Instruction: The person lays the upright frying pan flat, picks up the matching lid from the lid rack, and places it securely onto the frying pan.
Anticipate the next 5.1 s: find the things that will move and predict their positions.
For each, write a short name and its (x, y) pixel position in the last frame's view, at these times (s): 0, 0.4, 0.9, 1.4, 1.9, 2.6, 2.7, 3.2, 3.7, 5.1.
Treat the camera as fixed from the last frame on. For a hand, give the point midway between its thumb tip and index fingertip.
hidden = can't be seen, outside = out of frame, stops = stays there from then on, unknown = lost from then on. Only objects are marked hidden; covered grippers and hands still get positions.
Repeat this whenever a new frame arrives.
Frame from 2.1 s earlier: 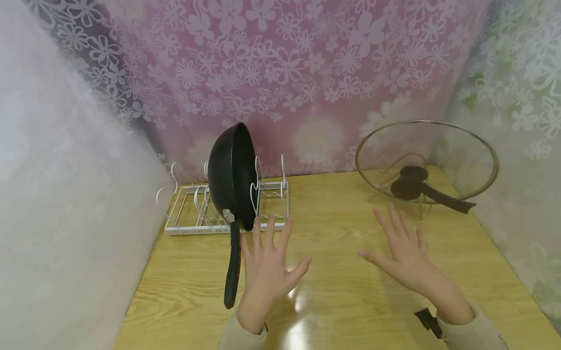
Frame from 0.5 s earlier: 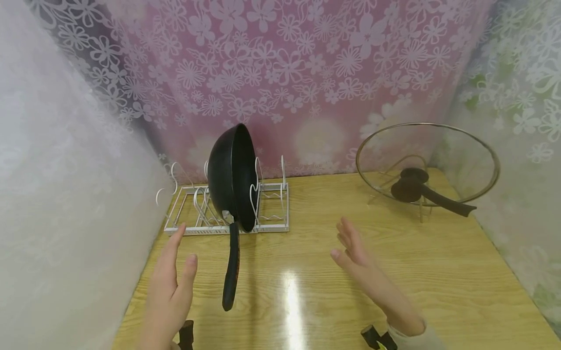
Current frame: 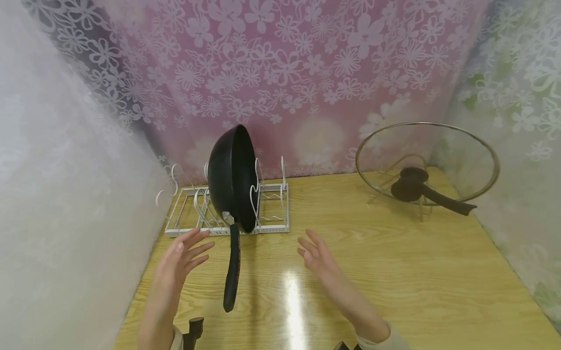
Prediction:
black frying pan: (233, 180) (233, 180) (233, 180) (233, 180) (233, 180) (233, 179) (233, 179) (234, 179) (235, 174) (228, 157)
left hand: (199, 236) (200, 230) (223, 232) (241, 233) (251, 231) (250, 234) (250, 238) (255, 242) (258, 239) (258, 237)
right hand: (311, 240) (290, 245) (268, 257) (245, 262) (233, 267) (230, 273) (230, 273) (236, 273) (240, 273) (238, 279)

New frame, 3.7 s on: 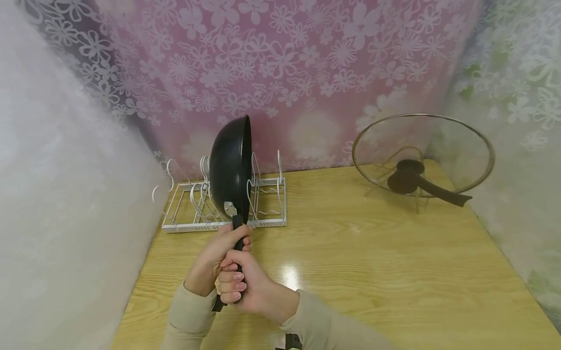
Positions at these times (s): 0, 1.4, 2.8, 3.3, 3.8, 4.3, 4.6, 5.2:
black frying pan: (231, 169) (223, 151) (216, 129) (218, 121) (227, 119) (239, 120) (244, 119) (255, 121)
left hand: (254, 234) (254, 232) (253, 231) (256, 234) (264, 234) (273, 238) (276, 238) (284, 237)
right hand: (237, 268) (235, 273) (229, 286) (229, 292) (237, 296) (247, 300) (249, 301) (257, 299)

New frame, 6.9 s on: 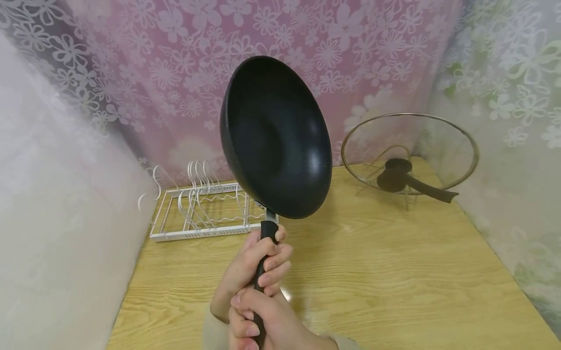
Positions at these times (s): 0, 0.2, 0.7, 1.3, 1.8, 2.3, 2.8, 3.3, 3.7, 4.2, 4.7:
black frying pan: (276, 138) (279, 143) (286, 152) (292, 166) (292, 167) (290, 168) (294, 169) (299, 170) (303, 171) (305, 175) (314, 182)
left hand: (287, 244) (285, 244) (279, 247) (275, 249) (271, 250) (269, 252) (269, 251) (270, 253) (271, 253) (266, 252) (261, 253)
right hand: (253, 311) (246, 309) (234, 311) (225, 315) (232, 324) (293, 297) (351, 187) (378, 141) (373, 149) (380, 159) (394, 173)

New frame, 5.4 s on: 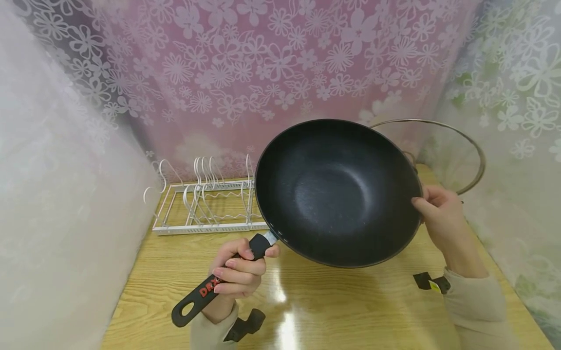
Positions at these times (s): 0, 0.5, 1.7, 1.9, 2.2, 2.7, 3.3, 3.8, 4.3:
black frying pan: (337, 193) (343, 204) (343, 238) (343, 243) (342, 247) (340, 250) (339, 251) stops
left hand: (267, 253) (265, 253) (271, 266) (272, 269) (272, 271) (273, 272) (274, 273) (272, 273) (271, 267)
right hand: (422, 205) (425, 225) (415, 264) (412, 267) (411, 272) (407, 274) (404, 277) (401, 282) (399, 286)

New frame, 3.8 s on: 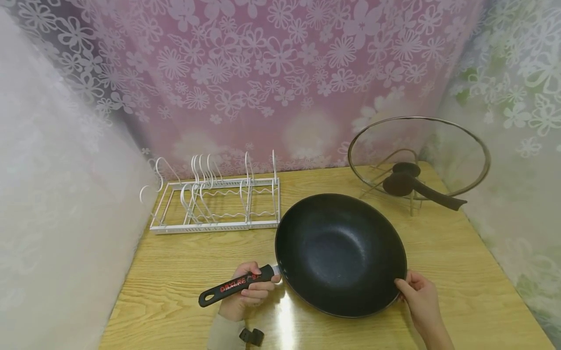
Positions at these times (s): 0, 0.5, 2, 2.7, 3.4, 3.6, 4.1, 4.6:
left hand: (272, 275) (271, 268) (275, 275) (267, 257) (279, 216) (285, 207) (302, 189) (322, 177)
right hand: (403, 283) (401, 287) (398, 295) (413, 278) (447, 219) (453, 203) (436, 182) (426, 183)

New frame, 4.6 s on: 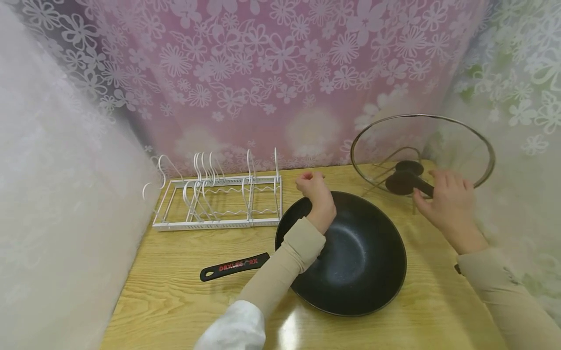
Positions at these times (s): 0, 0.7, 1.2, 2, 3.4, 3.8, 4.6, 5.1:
glass lid with black handle: (422, 157) (421, 156) (421, 156) (422, 154) (449, 131) (462, 121) (467, 117) (464, 124)
left hand: (324, 175) (380, 178) (402, 185) (401, 185) (401, 177) (402, 177) (402, 187) (368, 203)
right hand: (429, 181) (430, 194) (428, 194) (427, 191) (449, 179) (460, 173) (473, 185) (469, 199)

